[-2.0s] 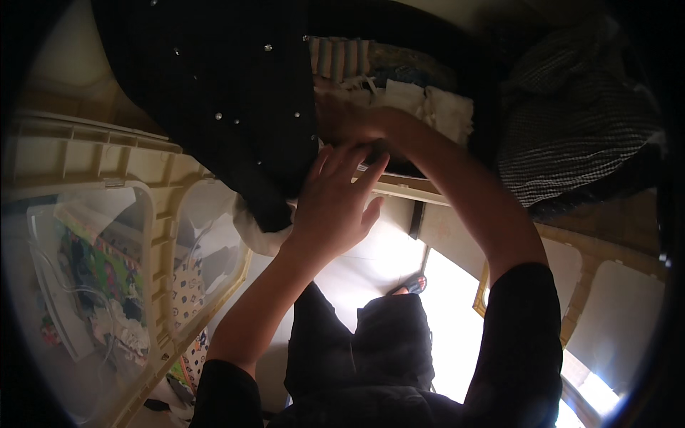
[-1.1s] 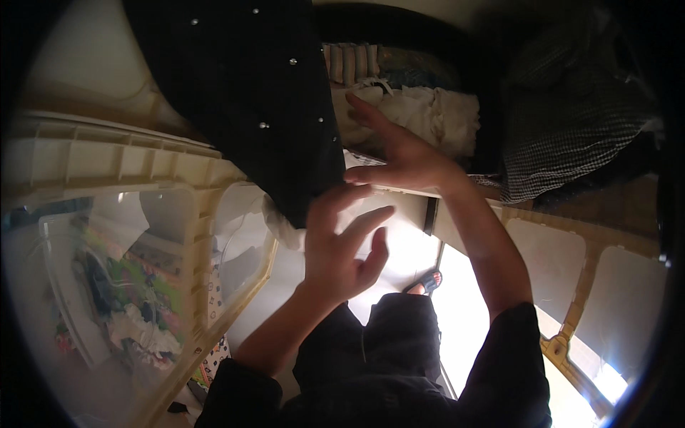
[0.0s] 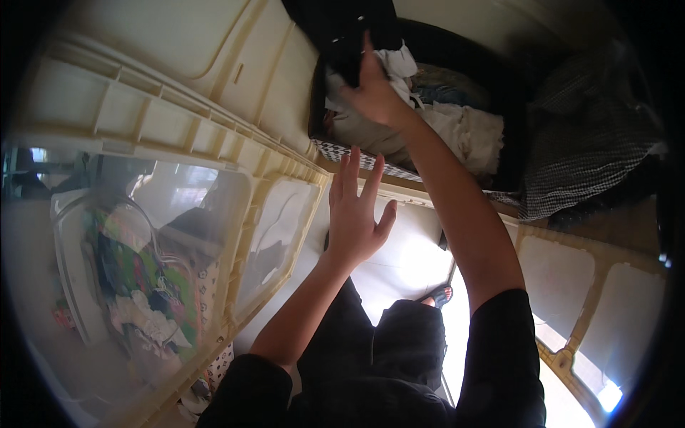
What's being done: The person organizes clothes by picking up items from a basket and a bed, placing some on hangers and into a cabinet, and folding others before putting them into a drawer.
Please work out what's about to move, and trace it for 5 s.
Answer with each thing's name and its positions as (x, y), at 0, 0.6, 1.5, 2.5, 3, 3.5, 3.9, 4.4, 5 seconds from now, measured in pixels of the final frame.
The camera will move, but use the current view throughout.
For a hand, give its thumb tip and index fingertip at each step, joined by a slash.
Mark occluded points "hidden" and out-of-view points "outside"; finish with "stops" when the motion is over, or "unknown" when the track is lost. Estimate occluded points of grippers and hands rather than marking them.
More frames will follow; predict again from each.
black studded garment with white trim: (351, 37) (334, 14) hidden hidden hidden hidden hidden hidden hidden
small black shorts with lettering: hidden hidden (157, 302) (157, 302) (157, 302) (157, 302) (157, 302) (159, 319) (153, 320)
left hand: (388, 204)/(380, 158) (394, 250)/(396, 208) (309, 360)/(287, 348) (190, 350)/(190, 344) (173, 340)/(177, 337) (160, 337)/(161, 338) (162, 333)/(160, 333) (153, 326)/(150, 316) (138, 323)/(138, 309)
right hand: (339, 83)/(370, 33) (369, 150)/(401, 97) (327, 355)/(317, 342) (200, 333)/(199, 326) (178, 320)/(176, 315) (181, 293)/(175, 280) (176, 305)/(167, 295) (153, 321)/(154, 315) (153, 326)/(156, 309)

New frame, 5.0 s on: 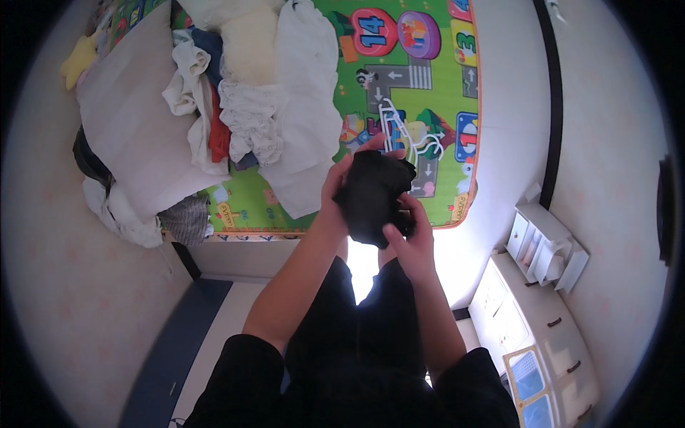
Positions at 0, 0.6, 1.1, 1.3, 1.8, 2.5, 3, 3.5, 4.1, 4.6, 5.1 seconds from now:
small black shorts with lettering: (374, 196) (409, 171) (416, 183) (410, 180) (425, 215) (387, 191) (395, 210) (389, 211) (375, 157) (375, 150) (380, 185)
left hand: (339, 154)/(384, 139) (400, 212)/(406, 182) (392, 210)/(400, 203) (384, 207)/(390, 201) (407, 238)/(410, 220) (363, 199)/(393, 186) (388, 226)/(367, 177) (347, 212)/(355, 194) (330, 205)/(332, 187) (341, 196)/(329, 193) (317, 204)/(328, 203)
right hand: (379, 226)/(403, 191) (408, 215)/(425, 187) (426, 221)/(432, 208) (437, 219)/(441, 209) (469, 184)/(458, 168) (405, 214)/(433, 178) (432, 218)/(433, 201) (438, 225)/(441, 210) (432, 218)/(429, 209) (406, 182)/(422, 176) (443, 217)/(435, 219)

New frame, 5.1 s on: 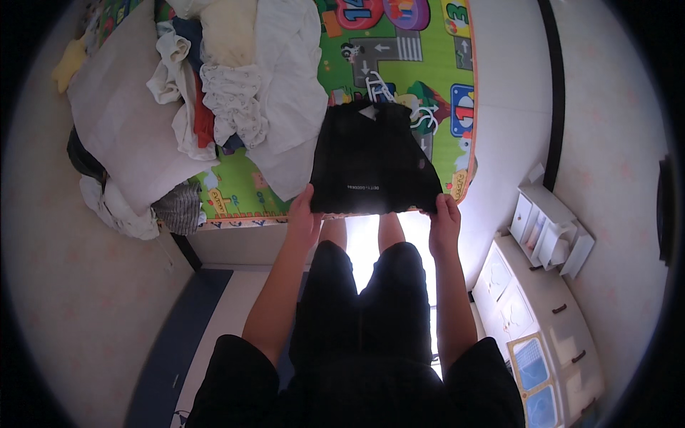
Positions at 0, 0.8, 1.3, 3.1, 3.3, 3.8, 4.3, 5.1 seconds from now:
small black shorts with lettering: (371, 163) (371, 185) (357, 179) (359, 155) (371, 174) (416, 214) (406, 206) (438, 221)
left hand: (306, 185)/(317, 183) (318, 204)/(318, 191) (318, 197)/(319, 201) (258, 161)/(264, 151) (279, 152)/(293, 138) (375, 179)/(387, 179) (328, 160)/(328, 157) (419, 271)/(408, 262)
right hand: (440, 195)/(431, 197) (417, 224)/(419, 222) (382, 164)/(372, 155) (452, 206)/(458, 198) (436, 259)/(439, 252) (426, 272)/(436, 264) (427, 275)/(433, 256) (453, 277)/(459, 264)

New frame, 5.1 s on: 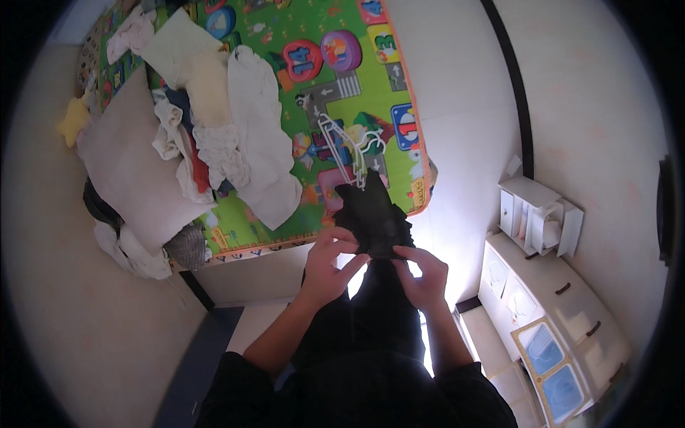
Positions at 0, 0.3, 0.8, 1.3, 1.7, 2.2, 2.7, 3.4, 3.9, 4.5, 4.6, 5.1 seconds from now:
small black shorts with lettering: (372, 217) (406, 244) (466, 312) (443, 342) (452, 358) (420, 365) (453, 412) (546, 389) (548, 382) (570, 342) (582, 337) (599, 294)
left hand: (365, 259)/(354, 253) (392, 269)/(385, 262) (439, 251)/(427, 233) (400, 287)/(417, 209) (408, 303)/(433, 252) (357, 314)/(383, 298) (408, 361)/(429, 353) (521, 378)/(525, 370) (538, 369)/(544, 364) (566, 316)/(562, 312) (582, 316)/(578, 315) (588, 283)/(591, 279)
right hand: (398, 261)/(396, 248) (429, 273)/(428, 267) (428, 299)/(433, 278) (460, 319)/(447, 297) (473, 335)/(475, 310) (441, 351)/(446, 333) (480, 383)/(473, 370) (523, 382)/(547, 358) (535, 367)/(548, 355) (554, 346)/(564, 342) (559, 336)/(568, 332) (588, 300)/(584, 274)

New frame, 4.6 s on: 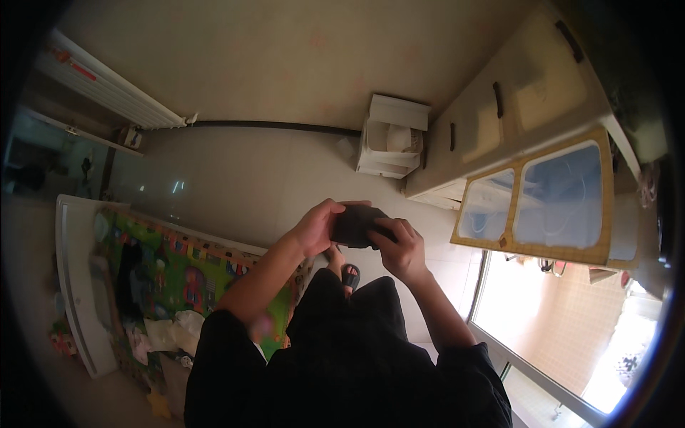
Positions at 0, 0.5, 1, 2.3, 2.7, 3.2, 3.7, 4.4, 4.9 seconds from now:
small black shorts with lettering: (359, 226) (343, 167) (357, 150) (374, 136) (373, 133) (373, 133) hidden hidden hidden
pale pinkish-white cloth: hidden (398, 139) (398, 139) (398, 139) (398, 139) (391, 139) (383, 139) (377, 134) (377, 134)
left hand: (350, 211)/(367, 204) (341, 177)/(352, 160) (348, 162)/(348, 153) (372, 160)/(373, 162) (373, 149)/(375, 149) (371, 146)/(375, 149) (373, 147)/(376, 149) (358, 168)/(360, 172) (317, 243)/(322, 241)
right hand: (382, 241)/(372, 231) (367, 173)/(353, 164) (372, 161)/(361, 152) (378, 146)/(383, 141) (404, 151)/(410, 140) (398, 136)/(410, 136) (386, 148)/(394, 138) (401, 160)/(400, 160) (350, 194)/(347, 194)

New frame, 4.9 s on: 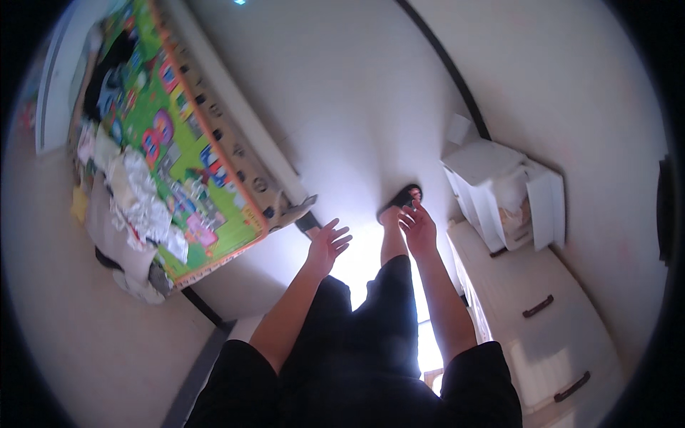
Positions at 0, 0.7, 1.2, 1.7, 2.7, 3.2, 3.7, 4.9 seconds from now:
white plastic hanger: hidden (198, 194) (203, 191) (201, 200) (170, 264) (165, 267) (164, 265) (166, 281)
cream tulle dress: hidden (123, 191) (123, 191) (123, 191) (123, 191) (121, 183) (147, 220) (144, 260)
left hand: (329, 226)/(336, 220) (220, 222)/(215, 216) (221, 207)/(214, 205) (216, 216)/(212, 213) (176, 271)/(177, 263) (172, 271)/(171, 266) (164, 258)/(168, 249) (178, 287)/(175, 279)
right hand: (417, 212)/(413, 202) (255, 218)/(257, 205) (263, 204)/(263, 202) (256, 199)/(260, 201) (168, 222)/(158, 205) (140, 192)/(143, 182) (180, 257)/(177, 248) (151, 249)/(150, 241)

